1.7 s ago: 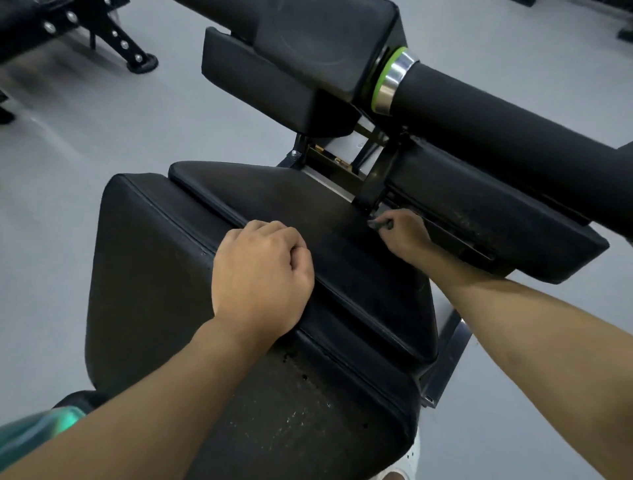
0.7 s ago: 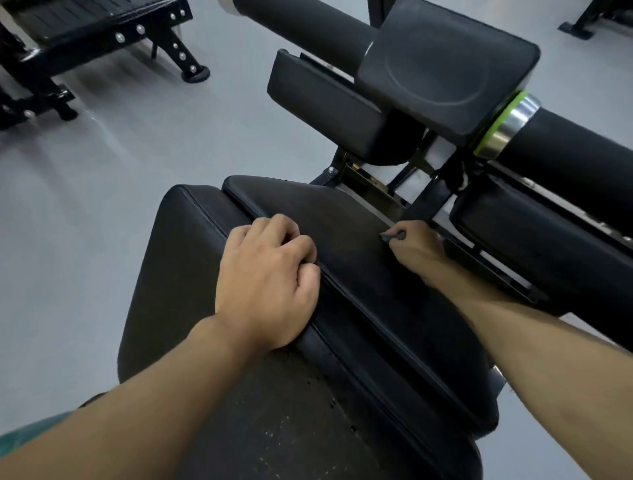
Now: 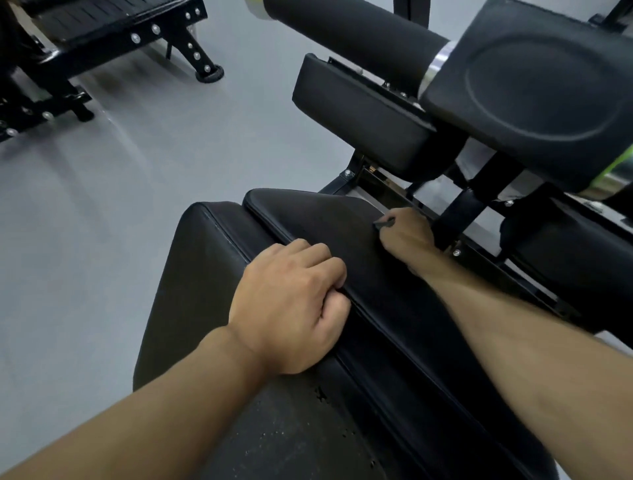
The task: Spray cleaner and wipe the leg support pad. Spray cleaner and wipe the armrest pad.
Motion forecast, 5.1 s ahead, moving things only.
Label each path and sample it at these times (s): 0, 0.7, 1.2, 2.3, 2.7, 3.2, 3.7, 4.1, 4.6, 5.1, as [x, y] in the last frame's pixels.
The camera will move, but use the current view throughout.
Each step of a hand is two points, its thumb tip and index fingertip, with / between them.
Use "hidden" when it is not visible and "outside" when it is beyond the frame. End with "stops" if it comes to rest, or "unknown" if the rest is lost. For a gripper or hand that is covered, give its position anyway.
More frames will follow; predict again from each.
green spray bottle with white nozzle: [60, 461] [60, 461] [60, 461] [72, 470] outside outside outside outside outside outside
dark grey cleaning cloth: [385, 223] [359, 201] [275, 230] outside outside outside outside outside outside outside
left hand: [332, 288]/[329, 296] [328, 289]/[323, 295] [290, 305]/[307, 320] outside unknown
right hand: [383, 227]/[374, 226] [359, 205]/[351, 204] [277, 234]/[246, 235] outside outside outside outside outside outside outside

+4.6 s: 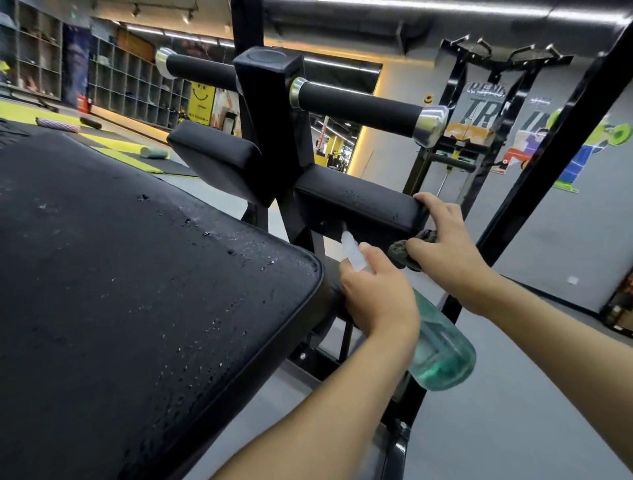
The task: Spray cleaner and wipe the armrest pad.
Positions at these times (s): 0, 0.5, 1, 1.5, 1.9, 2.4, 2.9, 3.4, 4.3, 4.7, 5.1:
green spray bottle with white nozzle: [425, 332] [446, 383] [362, 451] outside outside hidden hidden hidden hidden hidden hidden
dark grey cleaning cloth: [409, 250] [420, 264] [394, 373] [363, 431] [382, 375] [359, 268] [313, 238] [310, 235] [304, 232] [308, 234] [312, 235]
left hand: [363, 244]/[357, 237] [401, 277]/[412, 285] [373, 381]/[369, 377] [311, 468]/[319, 466] [368, 377]/[388, 387] [344, 258]/[357, 252] [322, 234]/[315, 228] [320, 239]/[316, 233] [312, 234]/[300, 223] [313, 234]/[307, 222] [317, 232]/[312, 227]
right hand: [409, 238]/[409, 195] [416, 257]/[421, 197] [389, 372]/[395, 341] [356, 433]/[365, 404] [373, 384]/[385, 367] [423, 178]/[404, 197] [376, 189]/[362, 204] [380, 186]/[368, 193] [382, 184]/[356, 173] [384, 187]/[357, 172] [386, 192]/[357, 179]

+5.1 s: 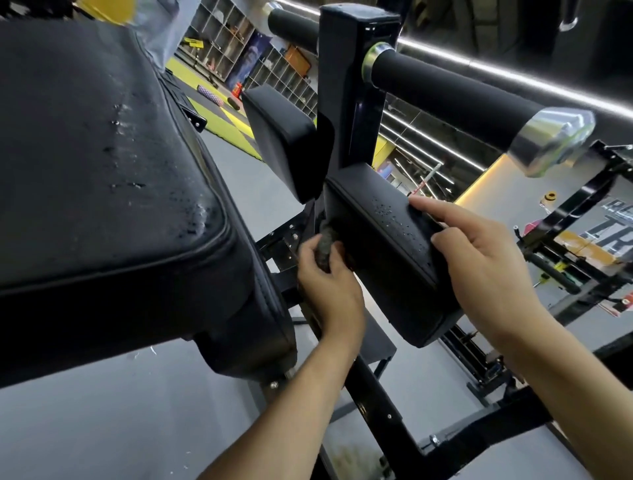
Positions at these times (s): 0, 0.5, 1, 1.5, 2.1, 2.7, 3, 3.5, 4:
dark grey cleaning cloth: [324, 247] [322, 227] [327, 215] [347, 241] [357, 261] [347, 268] [342, 267] [329, 254] [353, 291]
left hand: [333, 248]/[329, 238] [326, 223]/[322, 211] [332, 218]/[327, 203] [346, 236]/[341, 220] [357, 253]/[352, 234] [353, 261]/[354, 247] [349, 264]/[354, 253] [337, 254]/[346, 243] [358, 293]/[370, 278]
right hand: [435, 228]/[402, 194] [438, 228]/[404, 193] [439, 227]/[402, 194] [442, 230]/[403, 193] [441, 229]/[407, 195] [444, 236]/[406, 202] [443, 235]/[407, 200] [444, 245]/[398, 212] [459, 239]/[412, 217]

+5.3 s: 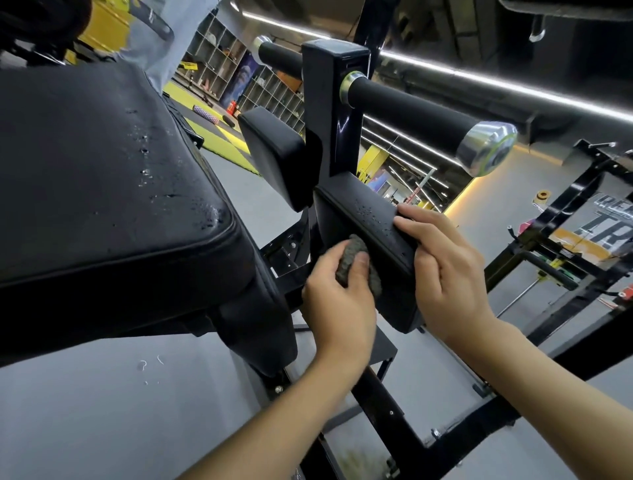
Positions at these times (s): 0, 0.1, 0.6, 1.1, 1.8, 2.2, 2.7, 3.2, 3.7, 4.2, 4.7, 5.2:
dark grey cleaning cloth: [356, 263] [339, 243] [360, 276] [352, 281] [363, 309] [360, 294] [372, 292] [375, 282] [389, 308] [391, 325] [383, 324] [380, 289]
left hand: [359, 252]/[357, 240] [340, 232]/[338, 226] [361, 267]/[362, 256] [358, 270]/[364, 264] [364, 307]/[379, 312] [358, 286]/[373, 290] [372, 275]/[384, 271] [375, 265]/[378, 256] [391, 292]/[393, 280] [386, 313]/[402, 319] [375, 328]/[392, 325] [378, 266]/[394, 268]

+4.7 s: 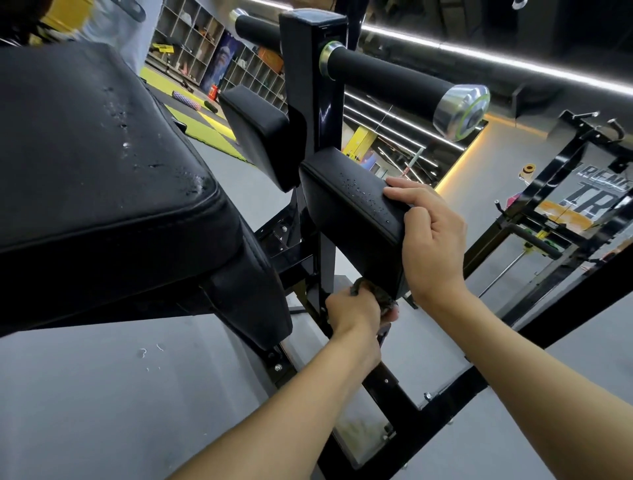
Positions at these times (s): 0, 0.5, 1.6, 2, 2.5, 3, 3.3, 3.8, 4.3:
dark grey cleaning cloth: [372, 293] [366, 257] [324, 218] [304, 205] [322, 149] [395, 197] [447, 276] [432, 270] [424, 281]
left hand: [365, 298]/[381, 293] [363, 235]/[379, 237] [318, 209]/[333, 211] [306, 202]/[321, 202] [314, 157]/[313, 140] [382, 188]/[403, 183] [448, 258]/[505, 209] [425, 221]/[433, 218] [418, 236]/[436, 213]
right hand: [415, 206]/[384, 189] [414, 207]/[384, 188] [417, 211]/[386, 190] [416, 210]/[386, 190] [412, 214]/[400, 175] [433, 219]/[424, 185] [412, 282]/[456, 213] [417, 273]/[420, 266] [419, 283]/[412, 279]

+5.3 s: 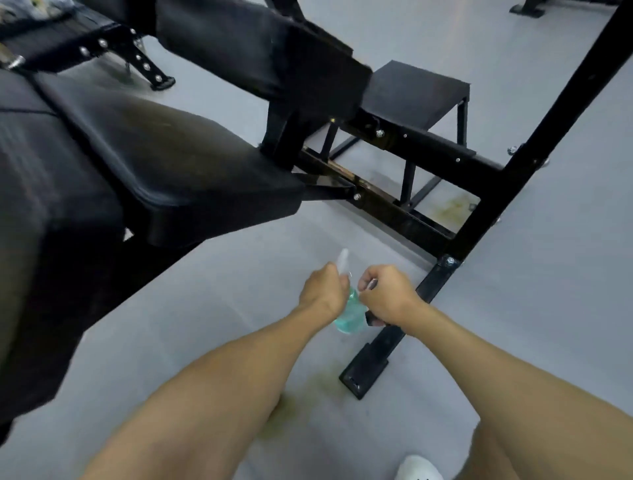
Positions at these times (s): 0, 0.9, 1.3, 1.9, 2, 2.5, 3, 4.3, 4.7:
green spray bottle with white nozzle: [349, 307] hidden hidden hidden hidden hidden hidden outside [83, 85]
dark grey cleaning cloth: [373, 305] hidden hidden hidden hidden hidden hidden outside [68, 50]

